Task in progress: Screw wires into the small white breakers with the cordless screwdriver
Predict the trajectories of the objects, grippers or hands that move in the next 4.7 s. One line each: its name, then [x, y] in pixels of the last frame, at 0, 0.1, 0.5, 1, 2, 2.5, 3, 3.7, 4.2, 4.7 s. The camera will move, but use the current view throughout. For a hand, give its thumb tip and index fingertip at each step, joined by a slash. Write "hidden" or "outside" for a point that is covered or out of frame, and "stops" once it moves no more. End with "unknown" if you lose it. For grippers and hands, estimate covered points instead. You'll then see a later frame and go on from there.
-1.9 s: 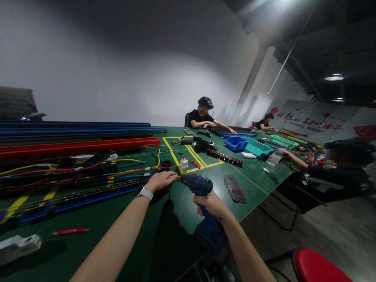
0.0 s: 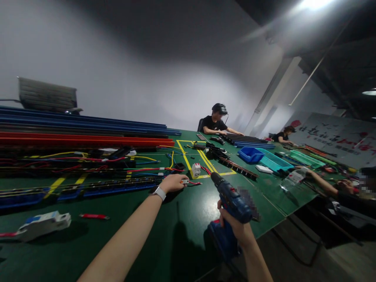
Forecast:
blue cordless screwdriver: hidden [229, 206] [227, 193] stops
small white breaker: [185, 182] [185, 181] [184, 182] [185, 181] [181, 180] [181, 180] [182, 179] [153, 172] [101, 179] [75, 194]
long blue rail with wires: [73, 192] [73, 192] [73, 192] [73, 192] [73, 192] [67, 201] [71, 198] outside outside outside
left hand: [186, 185]/[189, 180] [187, 185]/[189, 180] [187, 185]/[189, 182] [186, 185]/[189, 181] [153, 172]/[156, 165] [124, 194]/[126, 179] [118, 190]/[135, 172] [52, 179]/[85, 156] unknown

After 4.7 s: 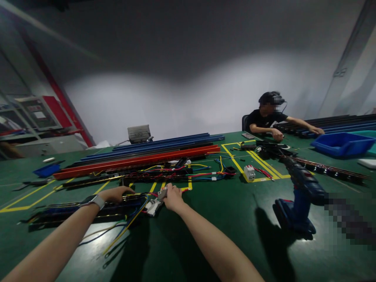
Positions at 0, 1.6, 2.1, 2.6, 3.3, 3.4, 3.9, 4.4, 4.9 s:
long blue rail with wires: [91, 209] [131, 206] stops
left hand: [123, 199]/[134, 191] [209, 183]/[204, 177] [229, 180]/[230, 172] [238, 182]/[238, 175] [237, 178]/[238, 177] [236, 176]/[238, 176] [241, 180]/[241, 178] stops
right hand: [165, 198]/[167, 188] [247, 181]/[245, 176] [251, 181]/[258, 168] [249, 181]/[255, 168] [252, 180]/[254, 170] [258, 177]/[260, 169] [258, 169]/[252, 170] [250, 170]/[247, 171] [252, 169]/[250, 169]

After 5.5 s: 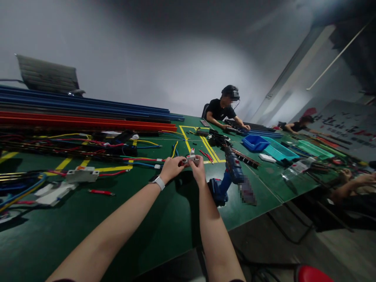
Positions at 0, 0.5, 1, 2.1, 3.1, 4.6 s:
blue cordless screwdriver: [227, 179] [227, 179] [226, 181] [206, 197] [203, 197] [202, 196]
small white breaker: [192, 159] [191, 165] [187, 163] [183, 160] stops
left hand: [187, 165]/[187, 160] [186, 168]/[185, 165] [184, 166]/[182, 163] [181, 162]/[178, 160] stops
right hand: [191, 160]/[195, 157] [196, 181]/[199, 171] [223, 179]/[228, 170] [195, 186]/[195, 185] [192, 187]/[193, 184] [192, 188]/[193, 184]

